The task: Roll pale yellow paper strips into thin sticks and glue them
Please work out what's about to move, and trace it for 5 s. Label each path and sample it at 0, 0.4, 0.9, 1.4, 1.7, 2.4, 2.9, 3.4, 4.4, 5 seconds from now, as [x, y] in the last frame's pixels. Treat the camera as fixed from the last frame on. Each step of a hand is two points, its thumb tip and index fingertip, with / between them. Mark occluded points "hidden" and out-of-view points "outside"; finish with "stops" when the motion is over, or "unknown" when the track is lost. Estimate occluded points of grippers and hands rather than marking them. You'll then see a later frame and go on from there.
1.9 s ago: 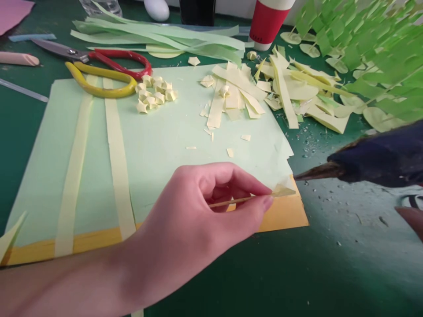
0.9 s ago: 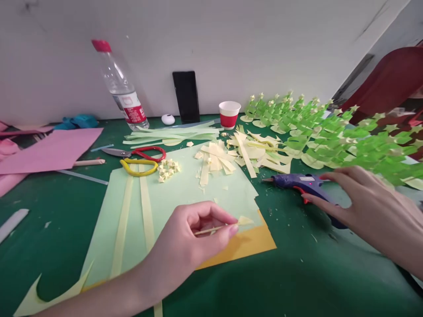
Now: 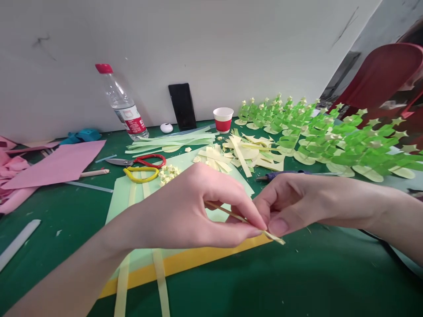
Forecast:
thin stick wrapped in pale yellow paper: [248, 222] [250, 224] [251, 228] [250, 228] [248, 227] [244, 202] [242, 191] [243, 191] [243, 193] [245, 198]
left hand: [254, 227]/[264, 244] [258, 230]/[264, 249] [261, 233]/[264, 253] [261, 230]/[254, 253] [259, 227]/[249, 249] [256, 203]/[248, 223] [258, 190]/[251, 209] [258, 188]/[254, 208] [256, 192]/[249, 217] [260, 195]/[248, 224]
right hand: [268, 240]/[279, 244] [267, 243]/[276, 246] [264, 244]/[277, 249] [259, 247]/[274, 251] [257, 241]/[276, 246] [284, 172]/[277, 193] [306, 162]/[275, 176] [273, 198]/[263, 198] [264, 196]/[265, 202] [273, 199]/[270, 214]

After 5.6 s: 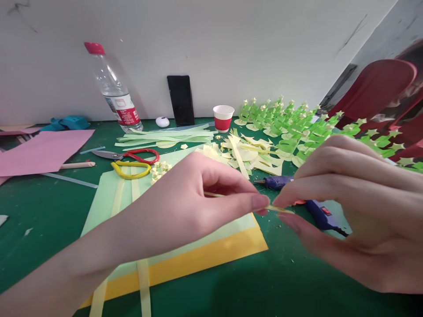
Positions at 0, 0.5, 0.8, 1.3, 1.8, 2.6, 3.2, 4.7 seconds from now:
thin stick wrapped in pale yellow paper: [250, 203] [250, 202] [248, 196] [245, 188] [245, 189] [244, 193] [240, 189] [227, 175]
left hand: [257, 202]/[257, 232] [260, 198]/[260, 229] [262, 190]/[256, 218] [263, 183]/[257, 212] [262, 184]/[259, 212] [261, 190]/[265, 207] [259, 187]/[264, 202] [242, 175]/[247, 188]
right hand: [285, 199]/[285, 216] [267, 200]/[278, 219] [302, 217]/[316, 225] [302, 160]/[299, 171] [295, 159]/[287, 165] [316, 131]/[323, 159] [279, 166]/[296, 171] [262, 147]/[260, 148]

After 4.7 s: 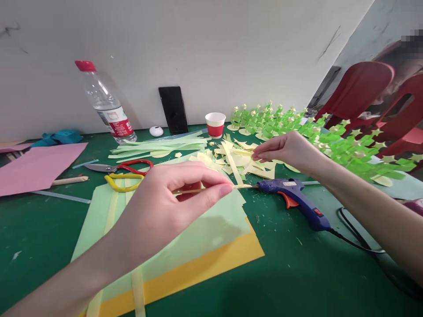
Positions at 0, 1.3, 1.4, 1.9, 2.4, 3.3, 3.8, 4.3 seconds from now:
right hand: [253, 153]/[252, 154] [254, 147]/[254, 153] [253, 147]/[253, 153] [255, 147]/[256, 153] [254, 142]/[257, 153] [254, 148]/[253, 150] [255, 145]/[256, 150] [256, 142]/[254, 147]

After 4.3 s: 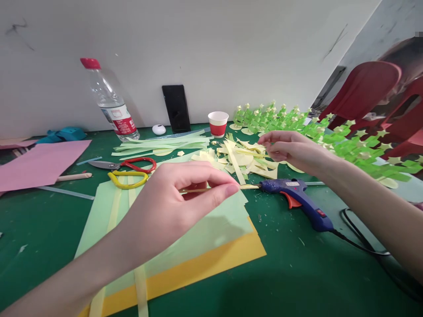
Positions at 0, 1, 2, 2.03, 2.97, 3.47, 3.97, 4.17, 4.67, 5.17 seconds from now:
thin stick wrapped in pale yellow paper: [219, 188] [241, 204] [255, 225] [255, 225] [246, 218] [250, 227] [244, 213] [240, 215] [238, 205] [237, 202]
left hand: [232, 188]/[238, 204] [244, 202]/[250, 223] [261, 210]/[247, 254] [261, 210]/[248, 255] [255, 207]/[248, 243] [259, 217]/[260, 259] [253, 210]/[265, 237] [252, 212]/[261, 241] [241, 200]/[245, 230] [239, 198]/[240, 230]
right hand: [259, 142]/[257, 147] [257, 204]/[268, 220] unknown

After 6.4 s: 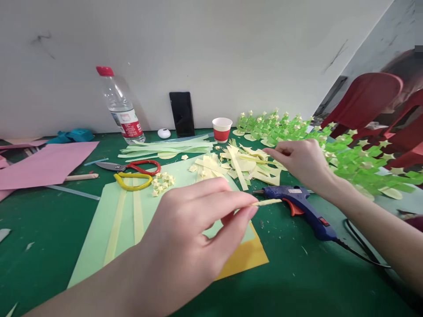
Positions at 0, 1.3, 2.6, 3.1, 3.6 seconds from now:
thin stick wrapped in pale yellow paper: [249, 205] [252, 223] [261, 197] [270, 200] hidden
left hand: [245, 203]/[256, 219] [249, 219]/[254, 246] [232, 197]/[236, 216] [232, 188]/[233, 225] [248, 218]/[254, 205]
right hand: [263, 149]/[268, 153] [267, 231]/[274, 250] [298, 202]/[301, 222] unknown

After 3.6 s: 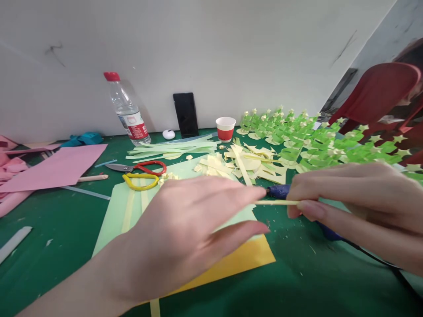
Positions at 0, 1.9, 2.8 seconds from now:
left hand: [254, 216]/[260, 204] [254, 205]/[251, 246] [247, 202]/[244, 226]

